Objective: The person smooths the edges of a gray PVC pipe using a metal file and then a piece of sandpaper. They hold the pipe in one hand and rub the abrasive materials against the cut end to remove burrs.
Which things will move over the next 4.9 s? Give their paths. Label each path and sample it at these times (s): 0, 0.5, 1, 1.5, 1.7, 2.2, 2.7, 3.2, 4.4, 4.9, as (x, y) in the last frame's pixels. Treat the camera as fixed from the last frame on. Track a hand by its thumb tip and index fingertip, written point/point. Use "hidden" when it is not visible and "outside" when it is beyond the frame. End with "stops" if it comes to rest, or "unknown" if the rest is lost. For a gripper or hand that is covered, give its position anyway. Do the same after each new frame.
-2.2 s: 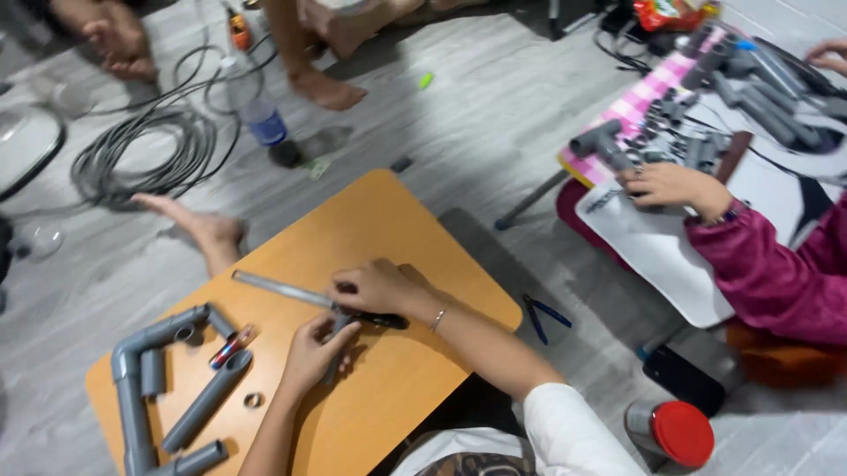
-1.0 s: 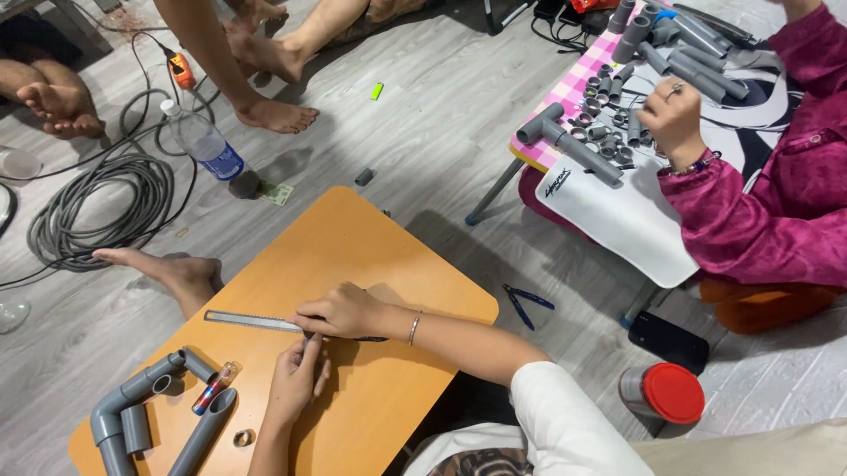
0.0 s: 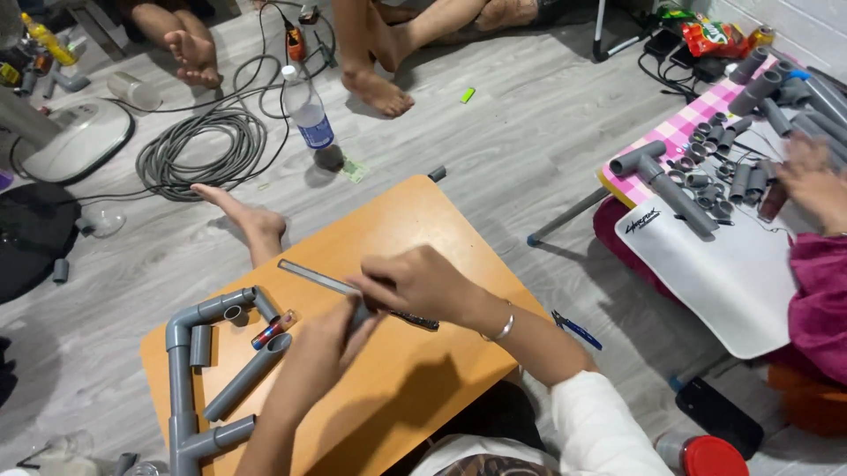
gray PVC pipe: (355, 321) (317, 343) (336, 383) (314, 361) (304, 357) (279, 368) (239, 387) (298, 376) (348, 447) (253, 442)
folded brown sandpaper: (383, 284) (335, 297) (346, 303) (359, 310) (352, 310) (345, 337) (363, 341) (346, 349) (369, 424) (368, 364)
left hand: (372, 322)/(358, 315) (321, 349)/(303, 317) (360, 384)/(371, 383) (325, 372)/(311, 319) (306, 366)/(298, 321) (271, 369)/(276, 347) (285, 375)/(294, 359) (302, 384)/(302, 348) (340, 461)/(340, 414) (311, 410)/(330, 389)
right hand: (357, 281)/(386, 290) (303, 300)/(330, 305) (344, 332)/(391, 332) (331, 299)/(363, 309) (325, 309)/(355, 303) (365, 359)/(320, 298) (360, 362)/(351, 356) (356, 352)/(340, 343) (373, 426)/(377, 409) (349, 393)/(355, 388)

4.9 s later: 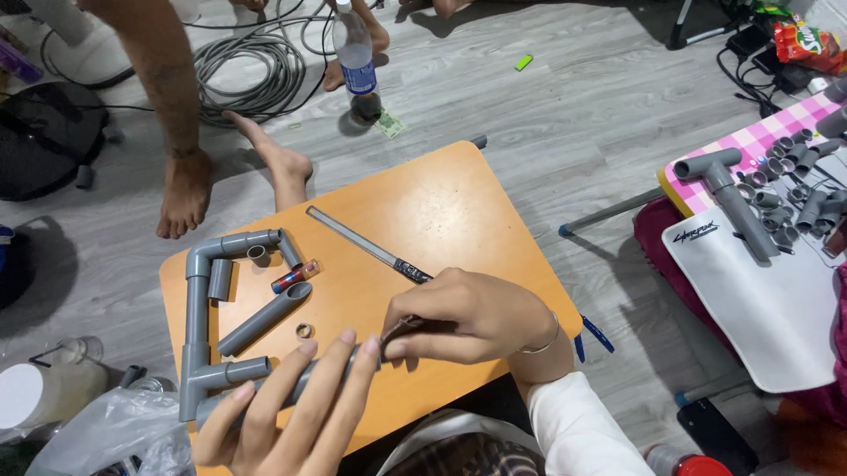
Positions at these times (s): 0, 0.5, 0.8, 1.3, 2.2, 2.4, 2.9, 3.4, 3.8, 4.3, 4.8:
gray PVC pipe: (288, 386) (290, 364) (298, 353) (339, 333) (324, 319) (334, 323) (331, 329) (333, 320) (302, 333) (281, 330) (285, 326)
folded brown sandpaper: (416, 328) (408, 318) (406, 319) (392, 298) (385, 292) (394, 297) (411, 256) (385, 303) (390, 310) (412, 302) (398, 305)
left hand: (347, 364)/(369, 346) (351, 353)/(362, 326) (348, 355)/(359, 311) (358, 339)/(338, 295) (352, 314)/(338, 292) (355, 322)/(340, 296) (349, 332)/(337, 307) (351, 325)/(340, 292) (355, 325)/(349, 296) (345, 310)/(363, 307) (347, 320)/(352, 295)
right hand: (394, 355)/(399, 351) (392, 346)/(396, 336) (405, 344)/(401, 325) (388, 306)/(375, 292) (386, 302)/(376, 290) (390, 308)/(379, 295) (377, 321)/(362, 302) (383, 312)/(369, 293) (391, 319)/(380, 300) (384, 320)/(391, 314) (384, 315)/(369, 297)

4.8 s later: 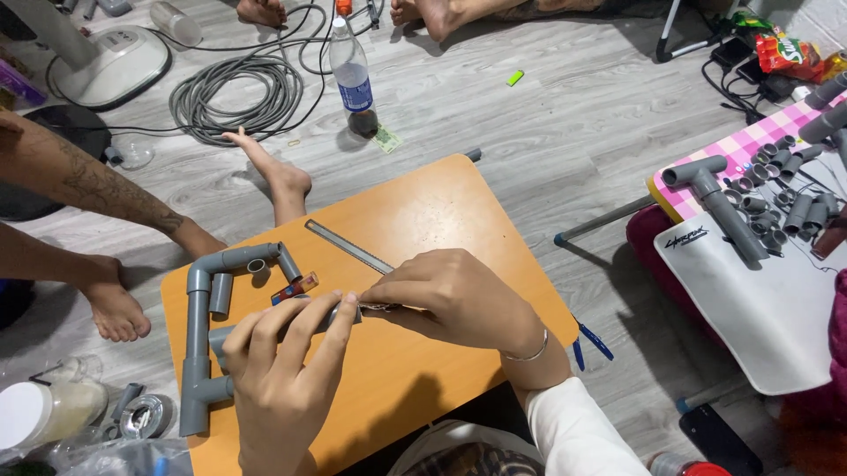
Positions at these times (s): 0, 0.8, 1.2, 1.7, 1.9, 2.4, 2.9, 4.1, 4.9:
gray PVC pipe: (285, 331) (302, 335) (291, 335) (282, 345) (283, 347) (291, 343) (371, 323) (359, 330) (354, 347)
folded brown sandpaper: (394, 308) (373, 310) (382, 305) (393, 312) (398, 305) (394, 295) (395, 290) (380, 313) (400, 321)
left hand: (345, 324)/(350, 299) (344, 326)/(339, 299) (348, 327)/(355, 308) (351, 320)/(363, 318) (345, 311)/(365, 315) (346, 322)/(358, 307) (373, 331)/(364, 306) (385, 328)/(373, 314) (373, 354)/(367, 329)
right hand: (381, 319)/(366, 300) (373, 319)/(366, 299) (376, 322)/(388, 309) (380, 306)/(392, 311) (379, 288)/(392, 304) (362, 290)/(396, 295) (358, 299)/(407, 297) (355, 291)/(394, 304) (400, 333)/(390, 332)

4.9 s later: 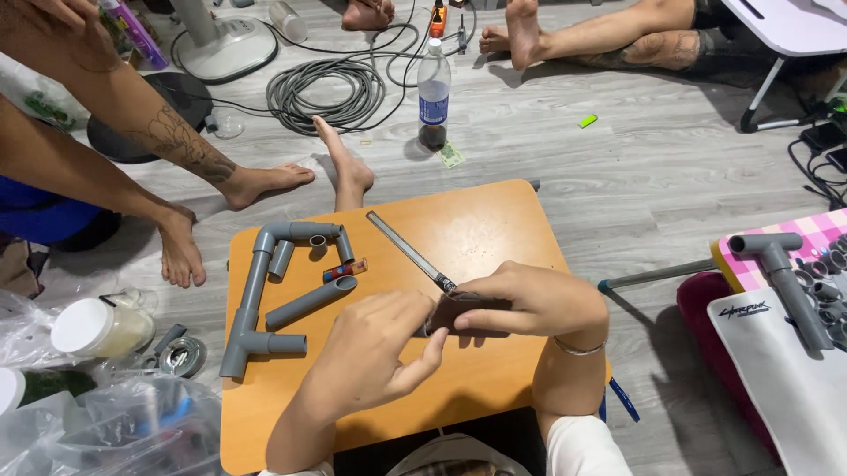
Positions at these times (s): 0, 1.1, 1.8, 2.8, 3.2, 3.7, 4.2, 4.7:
gray PVC pipe: (421, 328) (364, 300) (366, 300) (376, 298) (390, 300) (409, 328) (422, 313) (426, 316)
folded brown sandpaper: (466, 315) (463, 292) (465, 291) (465, 289) (469, 295) (465, 322) (463, 306) (461, 309)
left hand: (437, 338)/(435, 315) (409, 307)/(415, 285) (411, 306)/(419, 284) (421, 304)/(425, 280) (424, 312)/(427, 284) (427, 334)/(433, 318) (433, 322)/(426, 296) (432, 330)/(439, 296)
right hand: (465, 325)/(453, 323) (457, 305)/(443, 295) (460, 304)/(442, 290) (466, 311)/(452, 293) (467, 315)/(448, 295) (473, 332)/(448, 313) (473, 322)/(459, 305) (473, 325)/(449, 302)

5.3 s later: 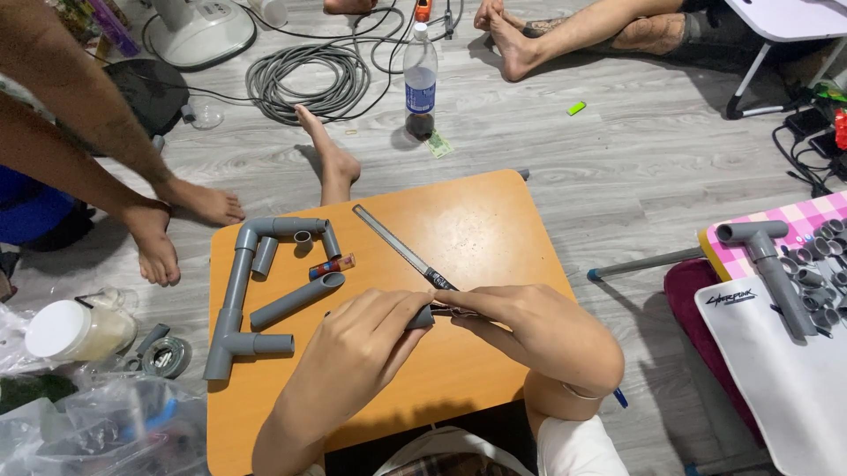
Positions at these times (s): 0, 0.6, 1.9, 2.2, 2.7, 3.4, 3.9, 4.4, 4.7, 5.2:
gray PVC pipe: (416, 319) (406, 340) (361, 324) (353, 326) (358, 327) (408, 351) (399, 358) (412, 347) (414, 346) (407, 341)
folded brown sandpaper: (455, 311) (462, 333) (461, 324) (462, 327) (459, 330) (460, 341) (457, 349) (460, 338) stops
left hand: (424, 332)/(428, 292) (411, 354)/(418, 312) (411, 336)/(414, 316) (414, 333)/(423, 333) (414, 353)/(421, 334) (422, 367)/(418, 334) (423, 368)/(422, 349) (428, 363)/(423, 327) (429, 361)/(424, 323) (423, 355)/(420, 315)
right hand: (464, 330)/(438, 295) (474, 350)/(439, 313) (459, 343)/(447, 321) (460, 351)/(460, 328) (458, 344)/(452, 332) (467, 351)/(453, 335) (463, 360)/(449, 338) (465, 350)/(440, 320) (466, 350)/(439, 316) (458, 349)/(435, 316)

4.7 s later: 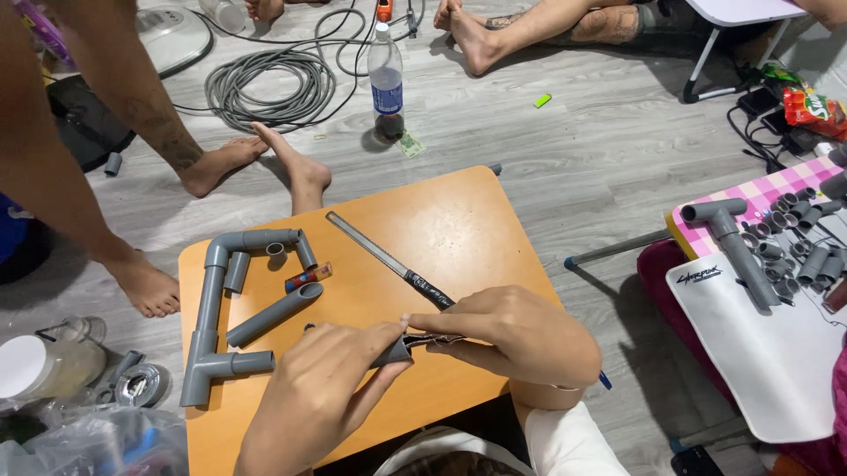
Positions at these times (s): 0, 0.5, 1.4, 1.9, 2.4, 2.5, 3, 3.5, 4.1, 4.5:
gray PVC pipe: (386, 353) (379, 348) (380, 345) (380, 344) (386, 344) (386, 342) (391, 338) (395, 335) (406, 372) (420, 352)
folded brown sandpaper: (435, 340) (430, 338) (429, 330) (427, 328) (432, 326) (431, 325) (440, 330) (436, 326) (452, 361) (471, 352)
left hand: (402, 367)/(395, 329) (396, 361)/(390, 321) (397, 354)/(391, 319) (395, 355)/(388, 320) (401, 354)/(393, 320) (403, 352)/(394, 318) (407, 352)/(401, 315) (400, 349)/(406, 314) (417, 384)/(422, 359) (438, 358)/(431, 373)
right hand: (439, 353)/(409, 321) (431, 353)/(405, 321) (430, 348)/(404, 318) (428, 348)/(406, 306) (433, 343)/(429, 327) (438, 343)/(431, 327) (460, 343)/(441, 333) (449, 345)/(442, 337) (464, 375)/(450, 366) (479, 364)/(464, 351)

